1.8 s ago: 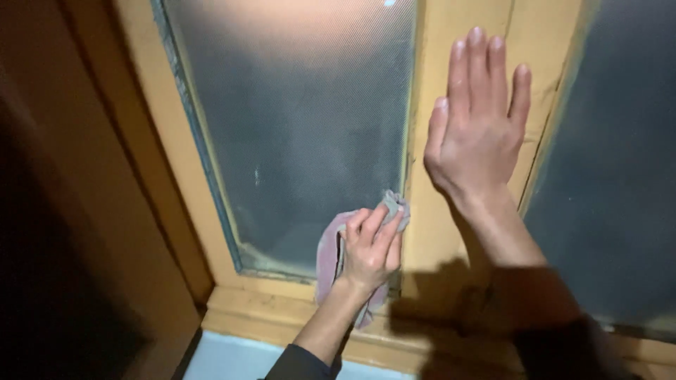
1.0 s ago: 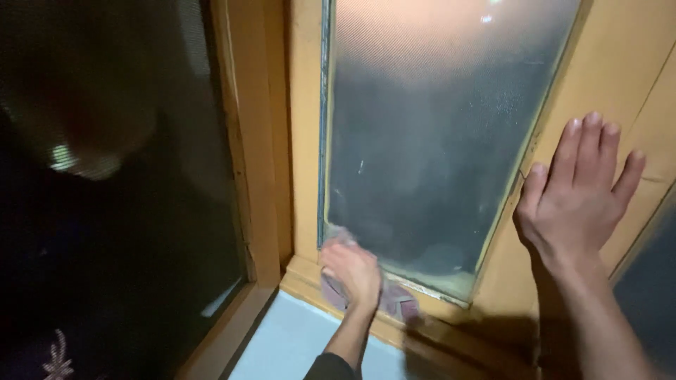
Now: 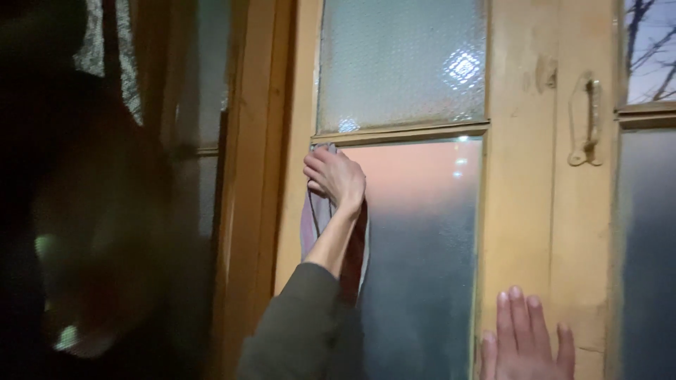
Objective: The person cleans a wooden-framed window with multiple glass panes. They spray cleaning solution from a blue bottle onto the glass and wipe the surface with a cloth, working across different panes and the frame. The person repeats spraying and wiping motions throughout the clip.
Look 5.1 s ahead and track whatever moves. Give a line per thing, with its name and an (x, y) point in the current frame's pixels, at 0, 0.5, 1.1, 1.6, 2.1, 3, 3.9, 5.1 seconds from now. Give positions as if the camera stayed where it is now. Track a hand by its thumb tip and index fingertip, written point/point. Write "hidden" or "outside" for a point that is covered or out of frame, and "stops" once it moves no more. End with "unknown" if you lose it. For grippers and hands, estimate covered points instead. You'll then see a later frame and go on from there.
gray-pink cleaning cloth: (322, 206) (434, 210) outside outside outside (315, 250) (409, 247) outside
left hand: (338, 153)/(327, 155) (478, 180)/(472, 159) outside outside outside (364, 188)/(359, 178) (462, 198)/(454, 186) outside
right hand: (491, 336)/(505, 292) (486, 334)/(503, 295) (493, 342)/(509, 303) (499, 355)/(516, 312) (496, 350)/(512, 311) (490, 360)/(508, 319) (474, 356)/(486, 315) outside

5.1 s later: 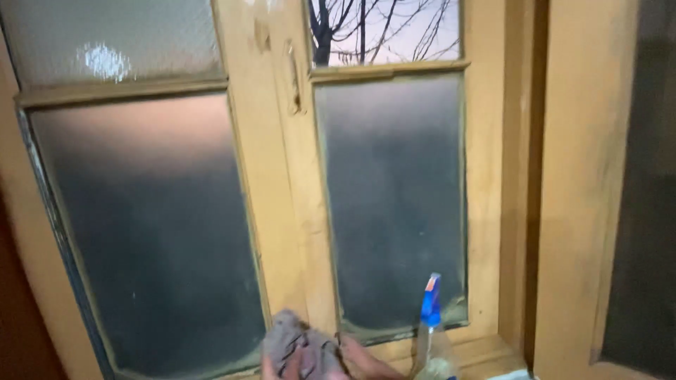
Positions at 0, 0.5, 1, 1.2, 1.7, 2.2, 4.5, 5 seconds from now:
gray-pink cleaning cloth: (300, 348) (242, 315) (145, 260) (61, 129) outside outside (202, 280) (127, 247)
clear spray bottle with blue trigger: (433, 340) (389, 267) (320, 154) (282, 91) outside outside hidden hidden

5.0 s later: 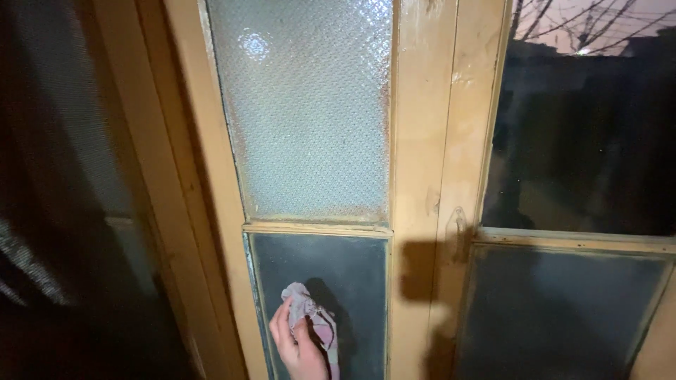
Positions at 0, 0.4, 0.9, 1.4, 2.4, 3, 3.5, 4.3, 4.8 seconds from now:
gray-pink cleaning cloth: (309, 320) (308, 297) (347, 238) (357, 237) (295, 222) (299, 258) (351, 235) (342, 66) (337, 6)
left hand: (298, 321)/(294, 300) (284, 294)/(289, 275) (339, 226)/(347, 219) (345, 227)/(341, 214) (322, 202)/(317, 189) (312, 244)/(307, 236) (383, 205)/(385, 191) (387, 43)/(383, 23) outside

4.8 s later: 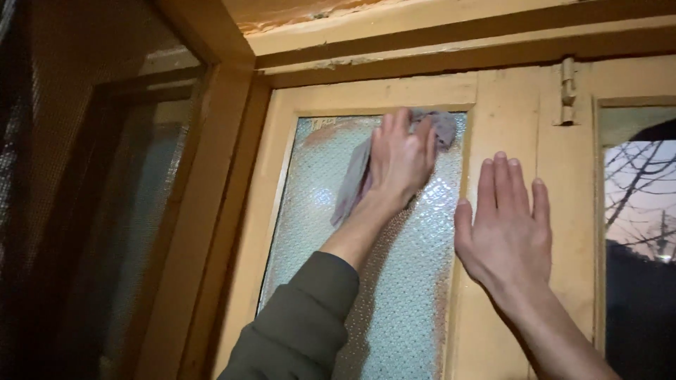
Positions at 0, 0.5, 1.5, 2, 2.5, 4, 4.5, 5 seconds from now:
gray-pink cleaning cloth: (391, 158) (290, 161) (286, 165) (274, 224) (362, 222) outside (226, 341) (360, 353)
left hand: (432, 133)/(424, 131) (306, 134)/(302, 134) (304, 137)/(303, 134) (314, 205)/(309, 180) (397, 205)/(400, 173) outside (261, 298)/(250, 266) (420, 372)/(436, 324)
right hand: (462, 205)/(486, 162) (463, 207)/(488, 164) (462, 208)/(484, 164) (427, 245)/(473, 194) (449, 249)/(467, 201) (418, 344)/(457, 286) (414, 352)/(457, 296) (460, 328)/(478, 283)

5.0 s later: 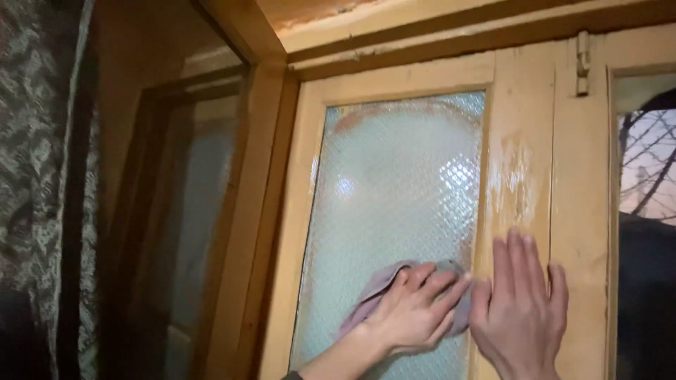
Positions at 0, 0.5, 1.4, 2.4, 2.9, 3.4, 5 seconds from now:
gray-pink cleaning cloth: (401, 296) (333, 197) (423, 148) (430, 147) (404, 239) (356, 369) hidden
left hand: (451, 308)/(463, 271) (367, 159)/(362, 148) (451, 132)/(454, 119) (462, 127)/(462, 114) (435, 243)/(438, 213) outside/(391, 355) unknown
right hand: (483, 275)/(498, 238) (455, 218)/(486, 177) (465, 222)/(487, 179) (464, 220)/(483, 180) (455, 237)/(481, 198) (453, 278)/(484, 237) outside

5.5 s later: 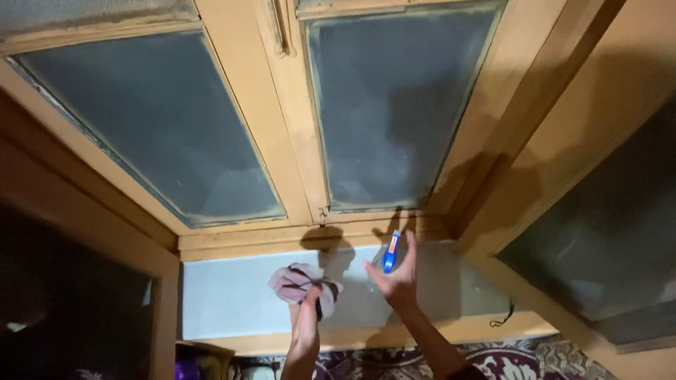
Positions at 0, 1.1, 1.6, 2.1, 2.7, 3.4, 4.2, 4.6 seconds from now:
gray-pink cleaning cloth: (303, 287) (315, 262) (320, 227) (363, 225) (420, 252) (431, 323) outside outside
clear spray bottle with blue trigger: (390, 266) (440, 248) (454, 165) (556, 167) outside (639, 362) outside outside
left hand: (318, 289)/(323, 282) (311, 257)/(299, 237) (320, 223)/(303, 204) (366, 223)/(349, 207) (423, 247)/(406, 233) (429, 317)/(414, 300) outside outside
right hand: (369, 265)/(411, 235) (427, 167)/(415, 173) (452, 66)/(430, 96) (569, 60)/(537, 89) outside (613, 296)/(613, 291) outside outside

